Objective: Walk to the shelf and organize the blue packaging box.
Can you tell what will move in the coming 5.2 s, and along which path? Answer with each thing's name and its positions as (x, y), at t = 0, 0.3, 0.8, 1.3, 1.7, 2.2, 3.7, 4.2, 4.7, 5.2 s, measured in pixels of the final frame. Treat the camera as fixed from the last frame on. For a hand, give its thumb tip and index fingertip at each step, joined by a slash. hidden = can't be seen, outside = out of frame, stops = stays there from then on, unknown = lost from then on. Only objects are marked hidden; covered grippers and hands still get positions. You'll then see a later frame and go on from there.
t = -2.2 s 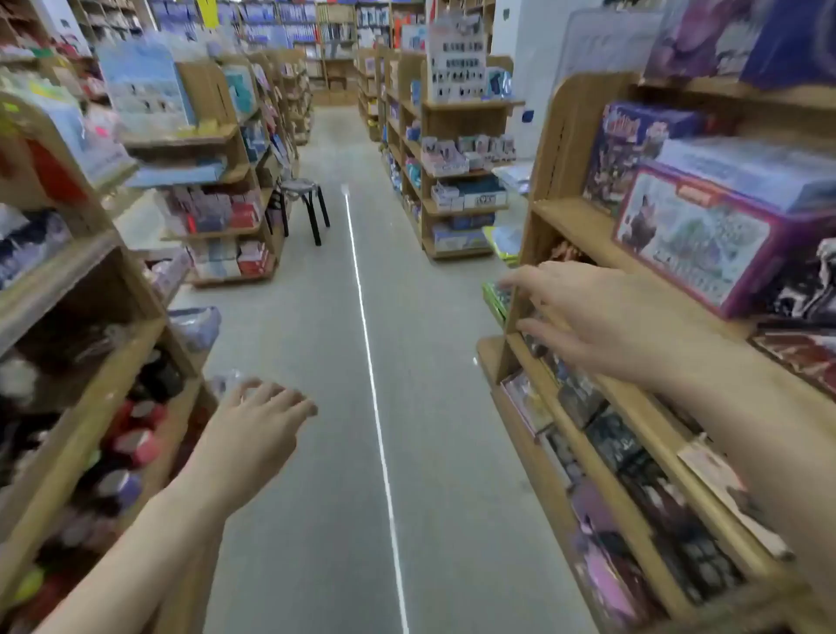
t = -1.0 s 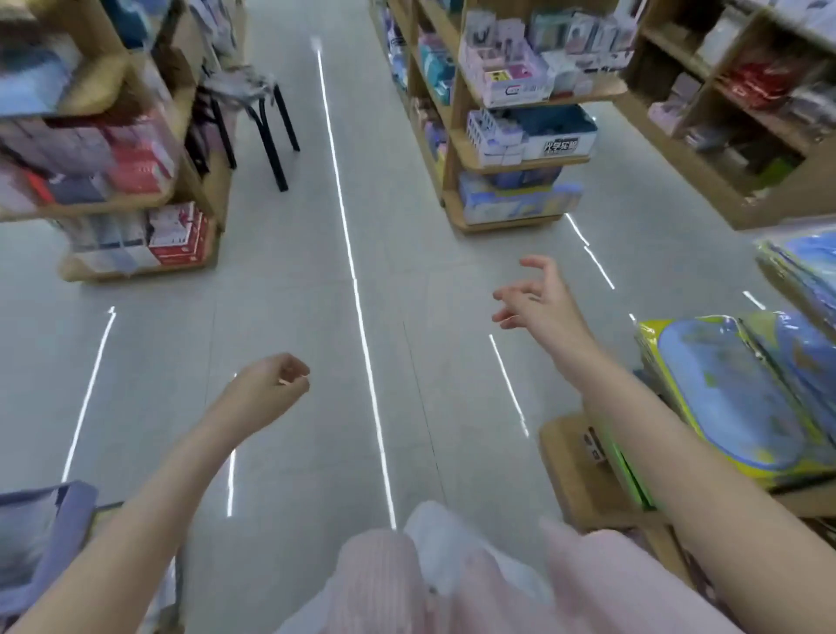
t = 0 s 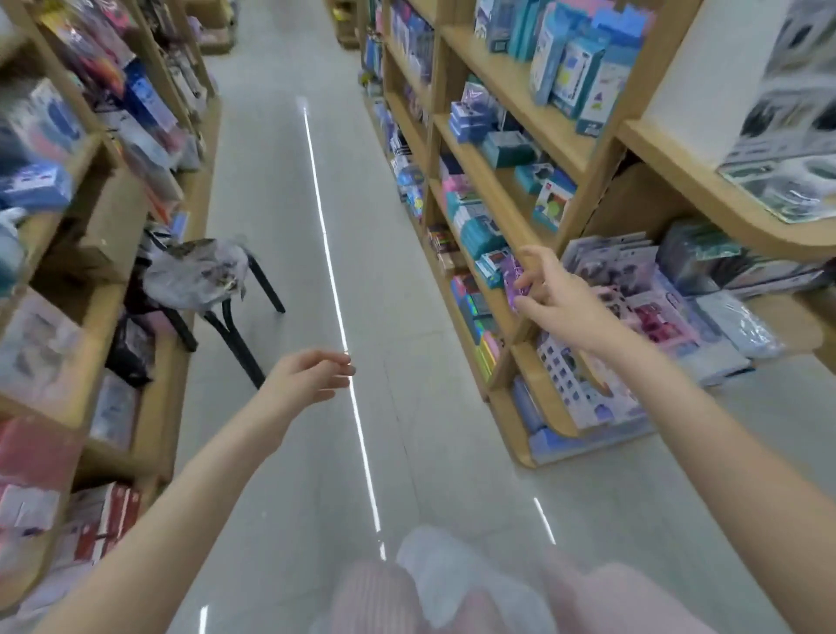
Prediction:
teal box with purple cube-frame picture: hidden (498, 16) (498, 16) (498, 16) (503, 11) (491, 4) outside outside stops
dark blue box with parallelogram drawings: hidden hidden (511, 22) (511, 22) (507, 14) (519, 23) outside stops
teal box with yellow triangles: hidden hidden hidden hidden outside outside outside outside outside (493, 2)
left hand: (335, 367)/(353, 365) (346, 207)/(355, 200) (382, 70)/(389, 64) (472, 18)/(482, 1) (489, 3)/outside outside outside outside outside outside
right hand: (513, 293)/(515, 248) (473, 190)/(479, 160) (479, 61)/(496, 35) (496, 12)/outside (491, 4)/outside (519, 25)/(538, 4) (516, 4)/outside (522, 24)/outside outside (503, 9)/outside

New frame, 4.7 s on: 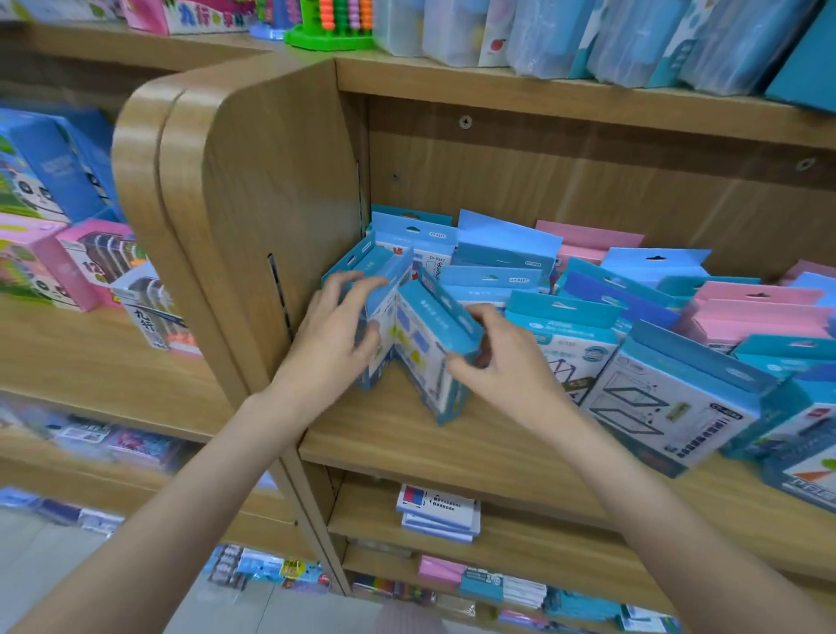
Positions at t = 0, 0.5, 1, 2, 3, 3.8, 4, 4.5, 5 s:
teal box with yellow triangles: (435, 344) (528, 374) (526, 369) (554, 368) (554, 368) (554, 368) (554, 368) (583, 380) (625, 380)
light blue box with colorful shapes: (380, 318) (394, 329) (394, 359) (432, 348) (526, 384) (408, 354) (410, 353) (435, 356) (464, 347)
teal box with yellow triangles: (347, 265) (347, 265) (347, 265) (368, 302) (397, 324) (392, 283) (392, 283) (392, 283) (397, 297)
left hand: (375, 317)/(382, 275) (375, 317)/(386, 274) (417, 354)/(408, 301) (353, 289)/(362, 269) (366, 294)/(391, 281) (358, 339)/(359, 267) (368, 342)/(370, 272) (401, 353)/(422, 307) (398, 292)/(413, 237)
right hand: (442, 350)/(452, 305) (569, 375)/(564, 320) (563, 380)/(562, 313) (425, 346)/(452, 296) (551, 382)/(546, 325) (434, 343)/(424, 288) (442, 365)/(433, 300) (607, 420)/(612, 333) (456, 351)/(455, 271)

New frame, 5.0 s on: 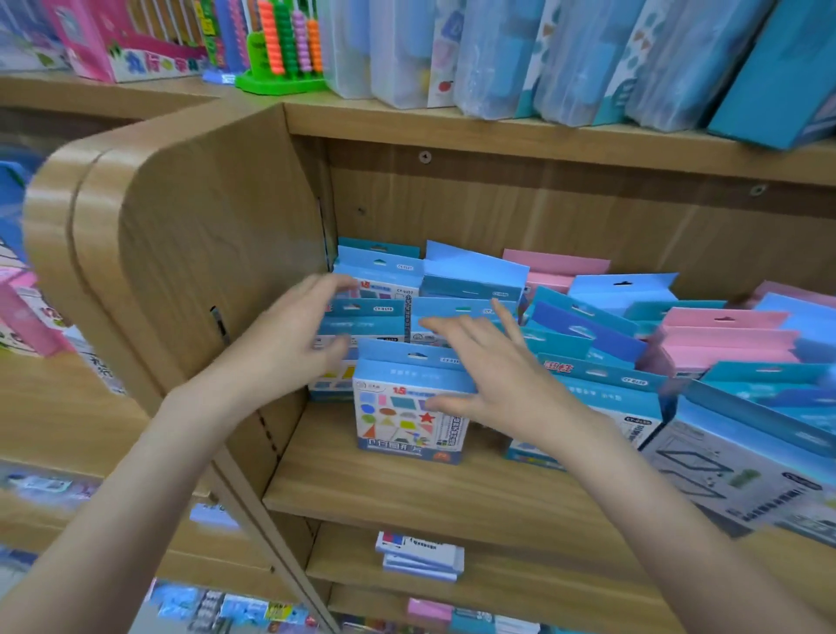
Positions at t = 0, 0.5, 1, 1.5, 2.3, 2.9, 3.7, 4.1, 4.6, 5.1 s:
light blue box with colorful shapes: (411, 403) (454, 393) (329, 353) (329, 353) (352, 370) (348, 375) (353, 378) (354, 370) (348, 387) (346, 386)
teal box with yellow triangles: (355, 340) (342, 415) (347, 421) (424, 425) (457, 412) stops
light blue box with colorful shapes: (451, 318) (451, 318) (451, 318) (451, 318) (451, 318) (445, 317) (364, 303) (372, 305) (367, 338) (362, 313)
light blue box with colorful shapes: (379, 276) (379, 276) (379, 276) (379, 276) (379, 276) (379, 276) (379, 276) (366, 271) (373, 312) (364, 289)
left hand: (358, 333)/(372, 276) (332, 395)/(340, 356) (338, 397)/(359, 346) (415, 416)/(435, 356) (362, 361)/(372, 312) (320, 351)/(335, 323) (316, 360)/(340, 332) (346, 317)/(366, 300) (317, 354)/(342, 327) (326, 324)/(342, 271)
right hand: (418, 393)/(415, 310) (455, 377)/(459, 317) (430, 326)/(418, 299) (520, 366)/(523, 332) (470, 310)/(457, 279) (471, 289)/(460, 286) (403, 270)/(401, 248) (404, 252)/(396, 257) (389, 309)/(386, 309) (407, 253)/(399, 249)

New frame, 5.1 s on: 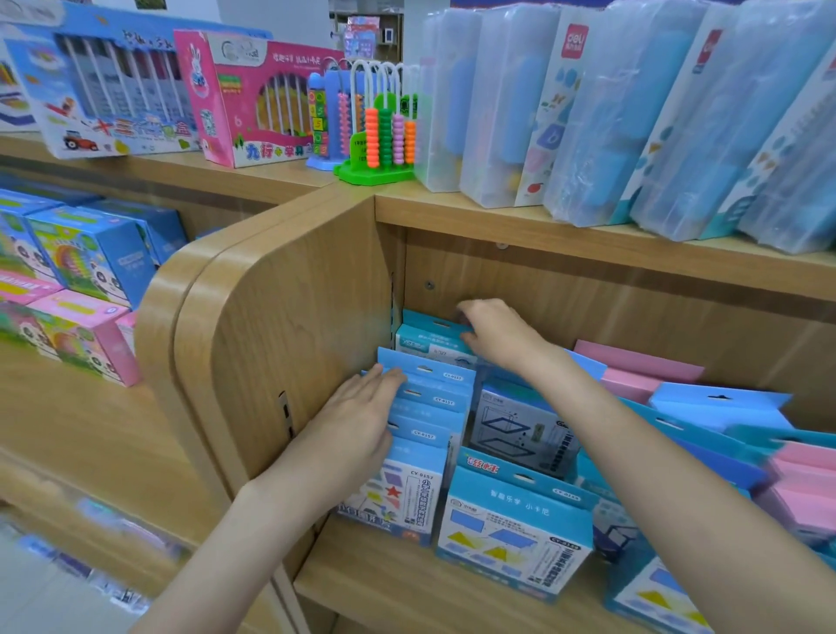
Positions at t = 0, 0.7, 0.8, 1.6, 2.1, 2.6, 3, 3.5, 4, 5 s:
teal box with purple cube-frame picture: (607, 516) (607, 516) (607, 516) (607, 516) (607, 516) (607, 516) (607, 516) (607, 516) (607, 516) (685, 565)
teal box with yellow triangles: (660, 588) (660, 588) (660, 588) (660, 588) (738, 562) outside outside (561, 611) (540, 598) (517, 566)
light blue box with colorful shapes: (398, 484) (374, 475) stops
teal box with yellow triangles: (515, 527) (515, 527) (515, 527) (524, 543) (539, 547) (539, 547) (539, 547) (539, 547) (539, 547) (542, 485)
teal box with green cube-frame picture: (435, 339) (475, 296) (518, 296) outside outside outside outside outside (689, 628) outside
left hand: (385, 405)/(407, 351) (374, 406)/(404, 353) (375, 408)/(406, 360) (588, 551)/(600, 506) (633, 626)/(623, 564) (618, 575)/(618, 541) (588, 583)/(579, 510) (439, 542)/(447, 480) (537, 596)/(520, 466) (512, 579)/(529, 466)
right hand: (473, 332)/(464, 326) (542, 272)/(540, 272) (608, 276)/(604, 281) outside/(799, 633) (778, 538)/(759, 526) outside outside (597, 552)/(591, 540) (666, 615)/(693, 499) outside/(784, 623)

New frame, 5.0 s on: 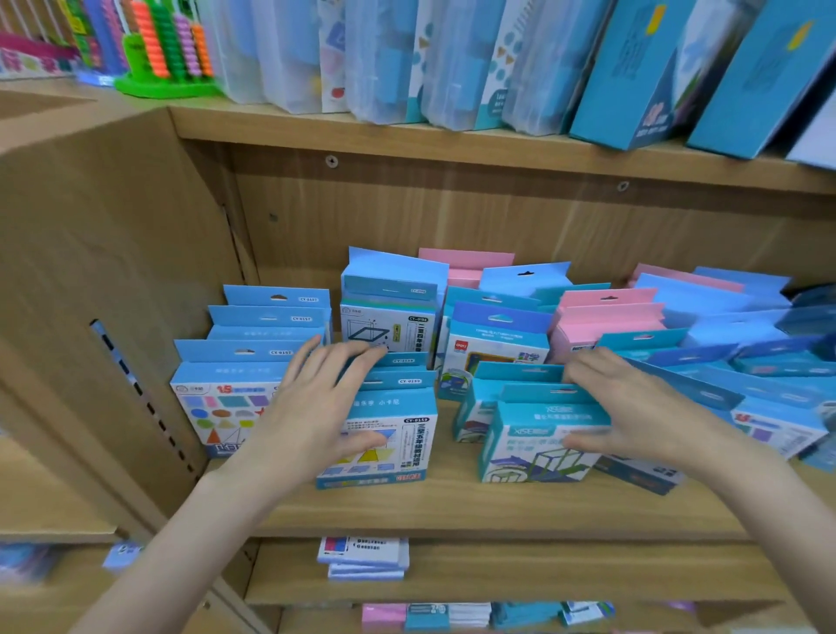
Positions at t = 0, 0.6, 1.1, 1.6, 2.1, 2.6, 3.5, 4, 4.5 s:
teal box with purple cube-frame picture: (503, 392) (497, 360) (514, 354) stops
teal box with yellow triangles: (392, 363) (394, 369) (374, 359) stops
teal box with green cube-frame picture: (542, 435) (514, 417) (524, 420) stops
dark blue box with parallelogram drawings: (388, 316) (388, 316) (388, 316) (403, 256) (670, 248) (683, 464) (675, 461) (653, 444) (634, 437)
light blue box with colorful shapes: (771, 418) (771, 418) (771, 418) (771, 418) (771, 418) (771, 418) (761, 438) outside (753, 533)
left hand: (382, 446)/(381, 352) (384, 451)/(385, 353) (344, 453)/(342, 365) (352, 454)/(338, 376) (402, 434)/(406, 375) (521, 436)/(526, 379) (673, 471)/(648, 391) (641, 454)/(629, 378) (515, 446)/(509, 389)
right hand: (556, 443)/(557, 402) (524, 431)/(543, 381) (421, 307)/(412, 267) (447, 231)/(450, 243) (777, 258)/(758, 260) (733, 424)/(732, 425) (763, 450)/(796, 381) outside (800, 538)/(751, 461)

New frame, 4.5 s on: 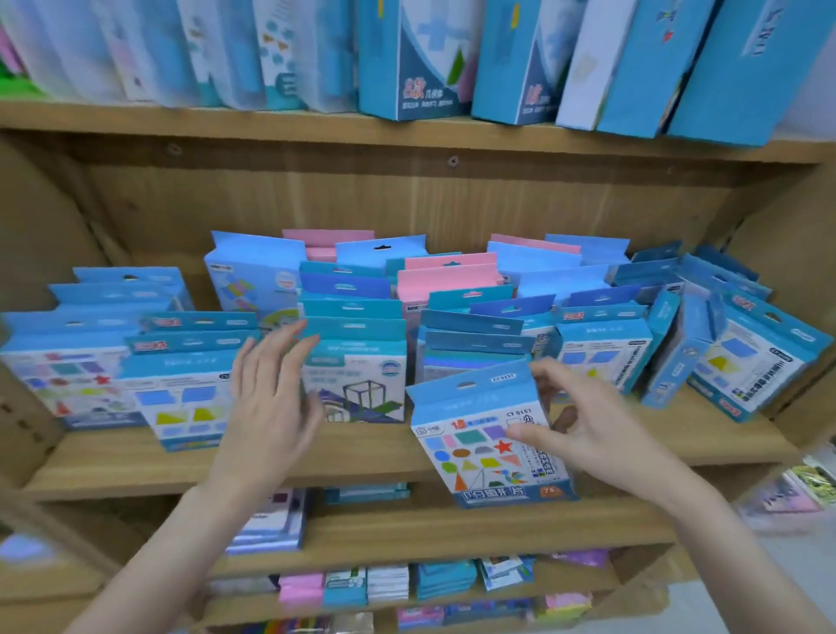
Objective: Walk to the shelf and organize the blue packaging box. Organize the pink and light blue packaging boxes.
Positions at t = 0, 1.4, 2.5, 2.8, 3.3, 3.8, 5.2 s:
light blue box with colorful shapes: (490, 438) (131, 421) (78, 400) (78, 400) (78, 400) (78, 400) hidden
large light blue box with cube-net picture: (256, 277) (256, 277) (256, 277) (246, 276) (275, 153) (542, 238) (656, 375)
teal box with yellow triangles: (601, 348) (601, 348) (601, 348) (601, 348) (601, 348) (601, 348) (661, 245)
left hand: (312, 387)/(312, 338) (94, 431)/(88, 352) (175, 372)/(186, 290) (174, 370)/(181, 300) (170, 368)/(181, 279) (351, 372)/(366, 313) (600, 206)/(598, 217)
right hand: (502, 431)/(505, 381) (114, 378)/(145, 335) (258, 278)/(268, 229) (259, 280)/(265, 238) (317, 186)/(338, 126) (581, 283)/(639, 192) (683, 369)/(680, 317)

